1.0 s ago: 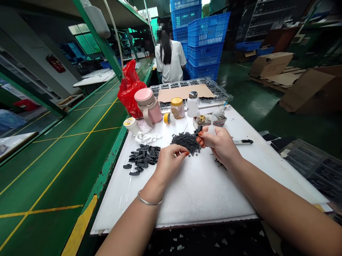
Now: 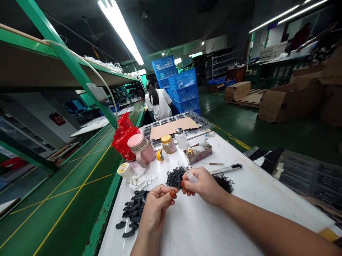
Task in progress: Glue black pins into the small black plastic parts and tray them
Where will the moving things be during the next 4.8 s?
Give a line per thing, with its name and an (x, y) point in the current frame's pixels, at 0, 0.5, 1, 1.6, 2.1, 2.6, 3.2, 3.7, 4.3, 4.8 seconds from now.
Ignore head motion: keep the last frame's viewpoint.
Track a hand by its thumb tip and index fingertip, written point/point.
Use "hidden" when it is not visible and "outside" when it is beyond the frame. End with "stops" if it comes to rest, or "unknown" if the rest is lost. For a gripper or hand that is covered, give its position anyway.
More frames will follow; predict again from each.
small white glue bottle: (191, 177) (192, 182) (191, 185) (191, 185) (191, 184) (191, 184) (190, 184) (190, 186) (191, 198) (192, 194)
small curved black plastic part: (181, 185) (178, 190) (178, 193) (178, 193) (178, 192) (178, 192) (178, 192) (177, 195) (176, 202) (178, 197)
left hand: (176, 191)/(171, 195) (175, 193)/(172, 190) (176, 196)/(174, 191) (177, 196)/(173, 191) (177, 196)/(174, 191) (177, 195)/(172, 190) (179, 197)/(173, 193) (176, 196)/(173, 191) (177, 200)/(174, 198) (177, 196)/(174, 197)
right hand: (180, 186)/(185, 187) (179, 191)/(184, 193) (181, 196)/(185, 199) (182, 195)/(185, 199) (181, 194)/(184, 198) (181, 194)/(184, 197) (181, 193)/(184, 197) (182, 196)/(185, 201) (182, 204)/(188, 210) (183, 198)/(186, 204)

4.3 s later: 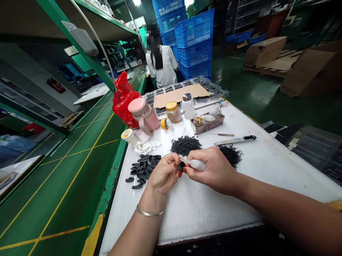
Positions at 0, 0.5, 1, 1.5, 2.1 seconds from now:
small white glue bottle: (197, 164) (198, 161) (197, 162) (198, 157) (198, 157)
small curved black plastic part: (181, 166) (183, 162) (181, 162) (182, 158) (182, 156)
left hand: (182, 165)/(178, 163) (181, 162)/(178, 162) (181, 161)/(180, 159) (181, 157)/(180, 157) (181, 154)/(181, 155)
right hand: (187, 169)/(192, 174) (189, 164)/(191, 169) (190, 164)/(188, 167) (189, 161)/(193, 167) (188, 158)/(192, 164)

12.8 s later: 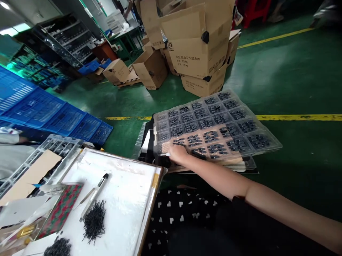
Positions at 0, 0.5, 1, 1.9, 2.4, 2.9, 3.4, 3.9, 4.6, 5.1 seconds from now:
small white glue bottle: (167, 154) (169, 156) (160, 138) outside (80, 249) (76, 254) outside outside outside outside
right hand: (169, 157)/(171, 153) (169, 159)/(172, 157) (152, 146)/(154, 145) outside (85, 248)/(88, 246) (83, 251)/(82, 254) outside outside outside outside

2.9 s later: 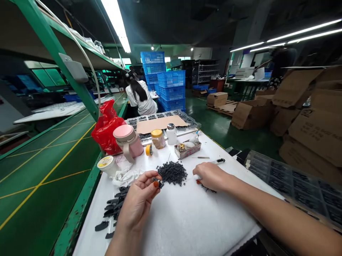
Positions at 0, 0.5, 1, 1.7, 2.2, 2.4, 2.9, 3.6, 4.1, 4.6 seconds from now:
small white glue bottle: (196, 177) (187, 161) (180, 170) (183, 176) (183, 178) (182, 179) (183, 176) (184, 176) (183, 181) (182, 175)
small curved black plastic part: (160, 184) (159, 180) (156, 175) (162, 179) (164, 178) (164, 177) (167, 179) (168, 181) (168, 181) (167, 184)
left hand: (161, 181)/(156, 173) (162, 183)/(156, 172) (160, 179)/(157, 172) (166, 182)/(163, 176) (167, 183)/(165, 178) (168, 183)/(166, 178) (169, 184)/(167, 179) (169, 183)/(167, 180) stops
right hand: (201, 180)/(199, 181) (183, 170)/(181, 171) (167, 179)/(168, 178) (172, 178)/(169, 178) (176, 181)/(173, 177) (177, 182)/(173, 178) (177, 179)/(175, 175) (175, 179)/(174, 176) (175, 183)/(175, 183) (171, 182)/(175, 180)

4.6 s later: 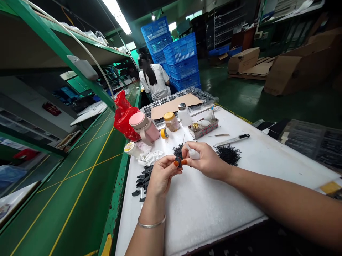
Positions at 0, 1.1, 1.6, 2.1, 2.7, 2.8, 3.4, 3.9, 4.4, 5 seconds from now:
small white glue bottle: (193, 154) (193, 151) (193, 155) (196, 155) (210, 131) (204, 136) (197, 157) (195, 156) (193, 153) (192, 152)
small curved black plastic part: (179, 163) (178, 160) (177, 161) (161, 156) (161, 160) (162, 159) (171, 159) (175, 159) (174, 158) (177, 162)
left hand: (180, 162)/(179, 161) (178, 161)/(178, 160) (178, 162)/(176, 160) (164, 158)/(163, 154) (162, 162)/(163, 157) (163, 161)/(164, 157) (173, 160)/(172, 157) (176, 159)/(174, 158) (175, 159)/(173, 157) (177, 163)/(175, 161)
right hand: (182, 160)/(186, 159) (180, 159)/(186, 161) (179, 162)/(187, 166) (199, 162)/(199, 161) (207, 136)/(207, 136) (198, 141)/(199, 142) (187, 159)/(184, 160) (187, 159)/(188, 162) (184, 160)/(185, 159) (181, 162)/(185, 165)

